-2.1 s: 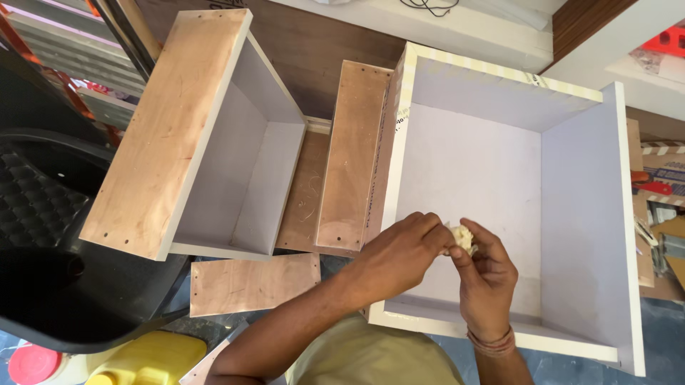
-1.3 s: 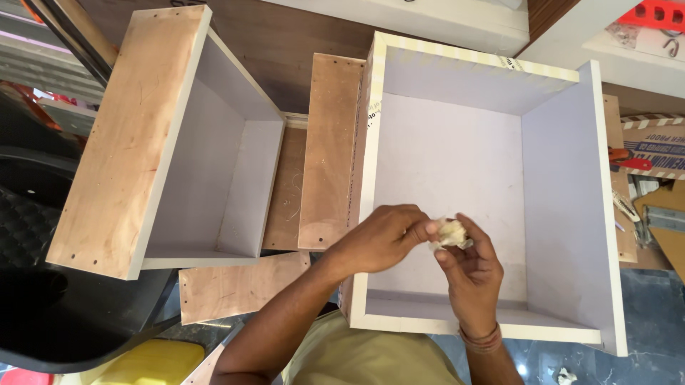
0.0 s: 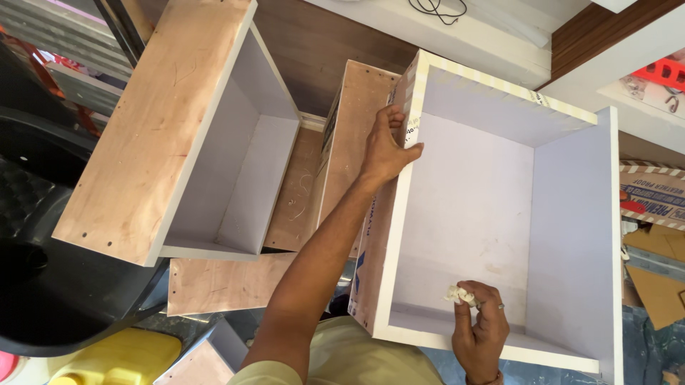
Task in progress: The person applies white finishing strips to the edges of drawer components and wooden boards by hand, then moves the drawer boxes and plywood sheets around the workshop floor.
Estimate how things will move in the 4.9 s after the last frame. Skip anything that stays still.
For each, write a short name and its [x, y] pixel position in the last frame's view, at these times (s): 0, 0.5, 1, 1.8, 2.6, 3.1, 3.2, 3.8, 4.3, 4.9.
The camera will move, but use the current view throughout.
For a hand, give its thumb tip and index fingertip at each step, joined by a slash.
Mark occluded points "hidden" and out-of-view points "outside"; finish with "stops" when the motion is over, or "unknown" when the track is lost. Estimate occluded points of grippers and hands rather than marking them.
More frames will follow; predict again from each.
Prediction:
large white laminated drawer box: [495, 212] [495, 212] [495, 212] [495, 212] [495, 212] [495, 212] [495, 212] [495, 212] [477, 224] [495, 207]
crumpled wad of masking tape: [461, 295] [464, 290] [465, 289] [461, 290] [518, 209] [456, 205] [428, 200] [416, 44] hidden hidden
left hand: [421, 147]/[394, 108] [424, 147]/[398, 113] [424, 142]/[394, 108] [396, 133]/[399, 130] [453, 193]/[465, 188] [458, 180]/[447, 190] [415, 167]/[415, 183] [441, 47]/[422, 48] [458, 97]/[452, 59] [432, 74]/[421, 44]
right hand: [459, 295]/[462, 287] [464, 291]/[468, 281] [463, 289]/[468, 280] [460, 293]/[462, 280] [517, 215]/[524, 197] [455, 231]/[495, 179] [477, 234]/[518, 177] outside/[467, 375] [459, 332]/[473, 342] [534, 347]/[559, 333]

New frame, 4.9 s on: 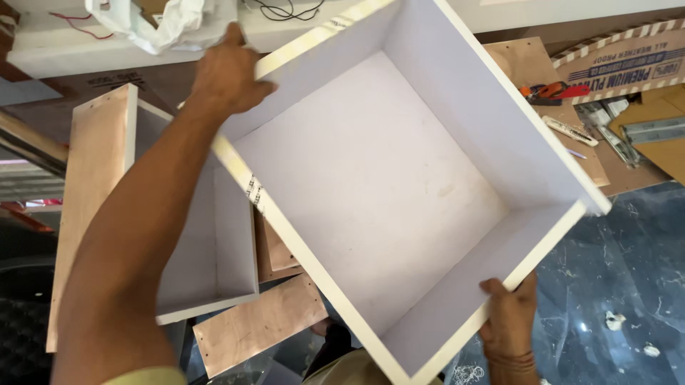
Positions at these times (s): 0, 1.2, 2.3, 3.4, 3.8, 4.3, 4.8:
large white laminated drawer box: [391, 176] [379, 152] [367, 203] stops
crumpled wad of masking tape: hidden hidden outside [320, 336] [324, 337] [319, 338] [318, 337]
left hand: [272, 91]/[249, 72] [282, 256]/[273, 281] outside/[346, 369] [322, 311]/[317, 307] stops
right hand: [486, 286]/[510, 260] [453, 101]/[439, 73] [350, 289]/[349, 289] [351, 284]/[349, 281] [369, 281]/[369, 281] [363, 286]/[361, 287] [363, 285]/[359, 287]

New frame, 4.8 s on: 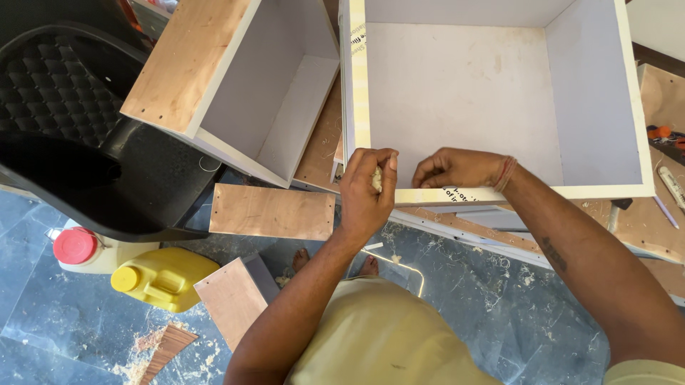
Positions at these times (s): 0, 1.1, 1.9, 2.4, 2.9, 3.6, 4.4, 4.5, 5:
crumpled wad of masking tape: [377, 179] [414, 227] [379, 150] [379, 147] [382, 146] [381, 147] [373, 142] [374, 142] [383, 211]
left hand: [393, 160]/[393, 153] [419, 225]/[423, 199] [401, 137]/[384, 140] [401, 136]/[385, 141] [403, 133]/[387, 139] [402, 133]/[385, 138] [393, 127]/[380, 135] [393, 126]/[381, 132] [392, 210]/[384, 201]
right hand: [421, 188]/[415, 190] [436, 233]/[422, 225] [395, 173]/[386, 155] [394, 175]/[387, 164] [410, 184]/[404, 184] [408, 185]/[410, 187] [423, 211]/[420, 209] [421, 238]/[413, 232] [415, 208]/[400, 194]

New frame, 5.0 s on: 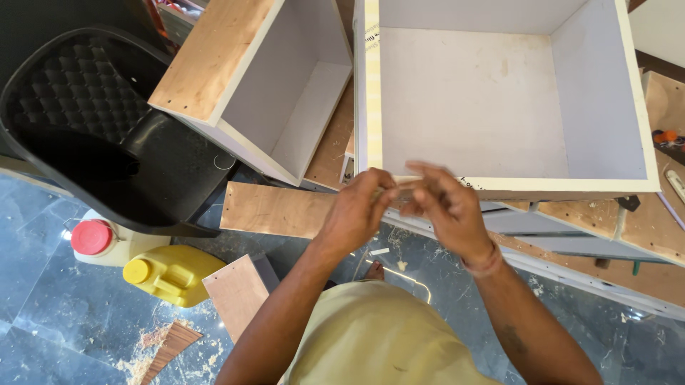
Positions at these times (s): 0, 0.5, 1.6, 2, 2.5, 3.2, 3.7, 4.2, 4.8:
crumpled wad of masking tape: [387, 194] [331, 221] hidden hidden hidden hidden hidden [350, 228] [306, 222]
left hand: [396, 192]/[388, 184] [334, 199]/[333, 192] [365, 206]/[371, 184] [369, 201]/[377, 187] [372, 200]/[374, 188] [373, 199]/[377, 181] [370, 205]/[362, 183] [357, 228]/[353, 221] [293, 209]/[307, 205]
right hand: [418, 190]/[404, 177] [386, 163]/[383, 164] [383, 166]/[380, 165] [386, 183]/[376, 177] [392, 183]/[387, 186] [401, 203]/[397, 203] [371, 267]/[369, 261] [367, 220]/[379, 209] [335, 222]/[339, 221]

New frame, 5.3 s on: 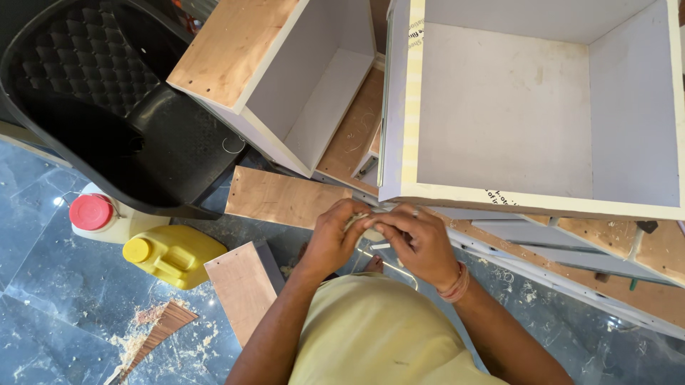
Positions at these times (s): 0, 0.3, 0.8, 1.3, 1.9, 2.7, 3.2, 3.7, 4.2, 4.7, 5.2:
crumpled wad of masking tape: [366, 225] [361, 220] [363, 216] [368, 213] [370, 214] [361, 220] [370, 202] [383, 192] [390, 187] [393, 185] [391, 194]
left hand: [370, 220]/[367, 212] [366, 210]/[362, 207] [367, 204]/[363, 203] [376, 200]/[370, 199] [376, 198]/[374, 195] [366, 192]/[370, 203] [380, 188]/[386, 169] [394, 181]/[394, 173] [401, 177]/[397, 170] [403, 176]/[399, 170] [402, 182]/[400, 175]
right hand: [375, 231]/[368, 222] [410, 205]/[413, 185] [417, 200]/[417, 190] [418, 199]/[413, 190] [420, 199]/[412, 190] [421, 165]/[427, 144] [434, 160]/[451, 140] [444, 154]/[459, 138] stops

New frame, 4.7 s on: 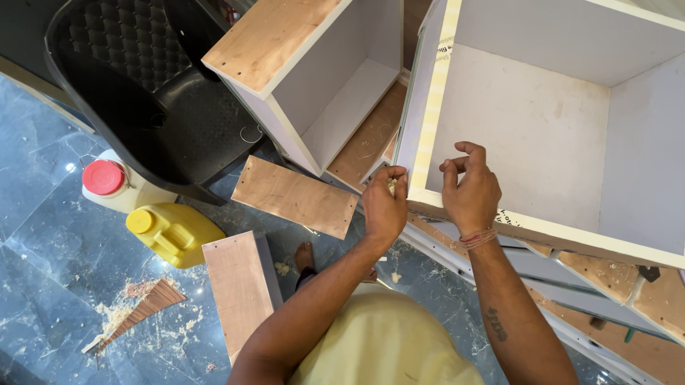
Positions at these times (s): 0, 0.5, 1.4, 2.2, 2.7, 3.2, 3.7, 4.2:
crumpled wad of masking tape: [392, 185] [388, 193] [387, 188] hidden hidden [376, 101] [330, 210] [324, 206]
left hand: [402, 177]/[400, 170] [400, 182]/[400, 176] [404, 178]/[399, 179] [449, 171]/[440, 170] [455, 142]/[446, 140] [386, 76]/[371, 81] [324, 187]/[327, 168] [323, 182]/[327, 169]
right hand: [449, 162]/[460, 148] [449, 162]/[460, 148] [451, 160]/[463, 147] [467, 156]/[473, 144] [481, 163]/[478, 146] [440, 160]/[448, 137] [410, 178]/[442, 144] [417, 182]/[437, 160]

